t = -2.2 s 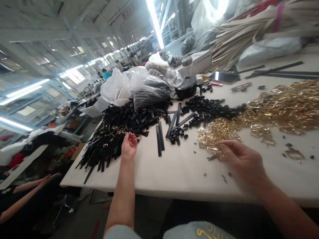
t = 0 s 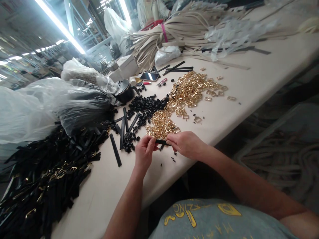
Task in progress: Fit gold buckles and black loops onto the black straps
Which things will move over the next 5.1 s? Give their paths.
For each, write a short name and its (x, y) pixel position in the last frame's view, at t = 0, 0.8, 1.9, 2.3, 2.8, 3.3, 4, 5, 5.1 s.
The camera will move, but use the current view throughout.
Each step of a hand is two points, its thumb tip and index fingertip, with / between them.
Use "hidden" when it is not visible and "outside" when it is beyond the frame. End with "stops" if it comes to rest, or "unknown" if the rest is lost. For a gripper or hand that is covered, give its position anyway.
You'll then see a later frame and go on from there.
black strap: (163, 142) (173, 135) (178, 137) (179, 138) (181, 135) (181, 137) (185, 134) stops
left hand: (155, 138)/(154, 141) (158, 140)/(160, 137) (160, 144)/(158, 135) (164, 144)/(163, 139) (151, 146)/(155, 152) (156, 138)/(158, 143) (151, 137)/(154, 140) (139, 140)/(140, 140) (142, 138)/(141, 137)
right hand: (167, 141)/(171, 145) (170, 130)/(170, 130) (166, 143)/(164, 139) (166, 143)/(167, 142) (170, 137)/(170, 136) (164, 142)/(163, 138) (169, 136)/(168, 138) stops

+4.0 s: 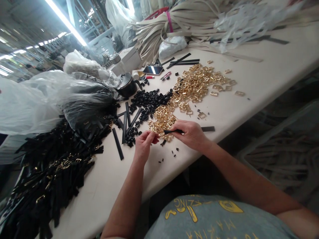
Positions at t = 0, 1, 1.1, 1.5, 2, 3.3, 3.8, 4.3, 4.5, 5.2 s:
black strap: (189, 130) (192, 132) (190, 132) (183, 132) (180, 131) (179, 135) (180, 135) (179, 135) (179, 135) (177, 136)
small black loop: hidden (139, 134) (140, 134) (150, 133) (154, 132) (157, 136) stops
left hand: (154, 132)/(156, 136) (142, 135)/(142, 135) (144, 133)/(143, 132) (153, 133)/(149, 131) (155, 132)/(154, 130) (164, 137)/(159, 137) (162, 137)/(159, 138) (157, 135)/(154, 137) (157, 136)/(154, 138) (154, 136)/(151, 137)
right hand: (172, 132)/(171, 133) (173, 132)/(172, 134) (171, 133)/(171, 134) (166, 132)/(165, 133) (164, 131)/(164, 132) (160, 137)/(158, 131) (166, 137)/(168, 140) (160, 139)/(160, 135) stops

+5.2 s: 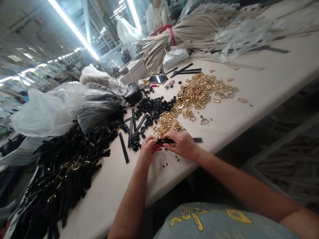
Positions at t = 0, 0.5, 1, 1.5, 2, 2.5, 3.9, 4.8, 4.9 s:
gold buckle: hidden hidden hidden hidden (154, 127) (153, 129) (163, 137) (166, 139) (166, 139)
left hand: (158, 140)/(155, 141) (158, 139)/(155, 141) (160, 139)/(158, 140) (157, 137)/(157, 140) (155, 128)/(155, 127) (154, 128)/(153, 126) (162, 134)/(160, 132) (165, 138)/(162, 134) (165, 138)/(163, 135)
right hand: (164, 143)/(164, 138) (167, 143)/(164, 140) (165, 142)/(163, 138) (165, 141)/(165, 141) (165, 141)/(165, 141) (166, 140)/(165, 139) (168, 138)/(165, 136) (172, 140)/(168, 142) (171, 142)/(168, 143)

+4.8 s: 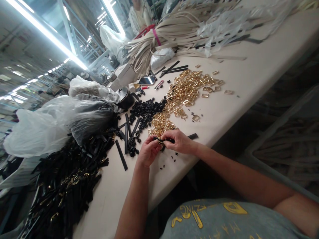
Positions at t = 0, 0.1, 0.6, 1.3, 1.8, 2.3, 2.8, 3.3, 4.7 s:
right hand: (165, 142)/(162, 144) (165, 144)/(162, 145) (161, 146)/(164, 147) (162, 142)/(165, 143) (165, 143)/(168, 145) (165, 141)/(167, 143) (168, 143)/(168, 145) (166, 145)/(168, 146) (165, 137)/(166, 139)

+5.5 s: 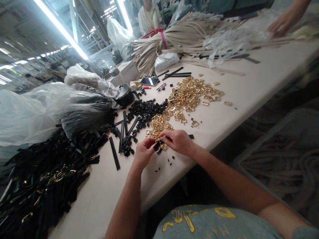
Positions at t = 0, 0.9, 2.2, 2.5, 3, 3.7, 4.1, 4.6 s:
black strap: (174, 138) (156, 124) (153, 128) (150, 129) (150, 131) (148, 127) (146, 131) (143, 143)
gold buckle: (159, 140) (159, 138) (159, 138) (159, 140) (160, 141) hidden hidden (164, 147)
left hand: (161, 144)/(158, 144) (161, 140)/(162, 141) (154, 138)/(151, 138) (154, 138)/(152, 136) (156, 141)/(154, 138) (159, 142)/(158, 139) (157, 142)/(153, 138) (160, 149)/(157, 143)
right hand: (161, 138)/(160, 139) (160, 140)/(153, 137) (159, 139)/(161, 142) (160, 141)/(162, 145) (161, 143)/(167, 146) (160, 145)/(156, 144) (162, 141)/(160, 142) (163, 148)/(162, 151)

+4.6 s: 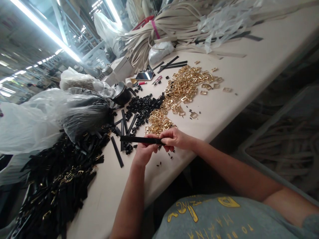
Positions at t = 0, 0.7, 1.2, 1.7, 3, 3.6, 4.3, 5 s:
black strap: (143, 140) (144, 140) (145, 139) (145, 137) (71, 175) hidden hidden hidden
black strap: (117, 151) (117, 151) (117, 151) (117, 151) (117, 151) (117, 152) (145, 135) (150, 133)
left hand: (159, 144)/(156, 138) (162, 142)/(159, 136) (159, 140)/(158, 135) (156, 136)/(157, 131) (54, 180)/(64, 185) (118, 145)/(111, 142) (135, 132)/(126, 128) (136, 134)/(133, 136)
right hand: (161, 143)/(161, 146) (159, 139)/(164, 142) (161, 138)/(165, 141) (160, 135)/(162, 138) (157, 135)/(155, 132) stops

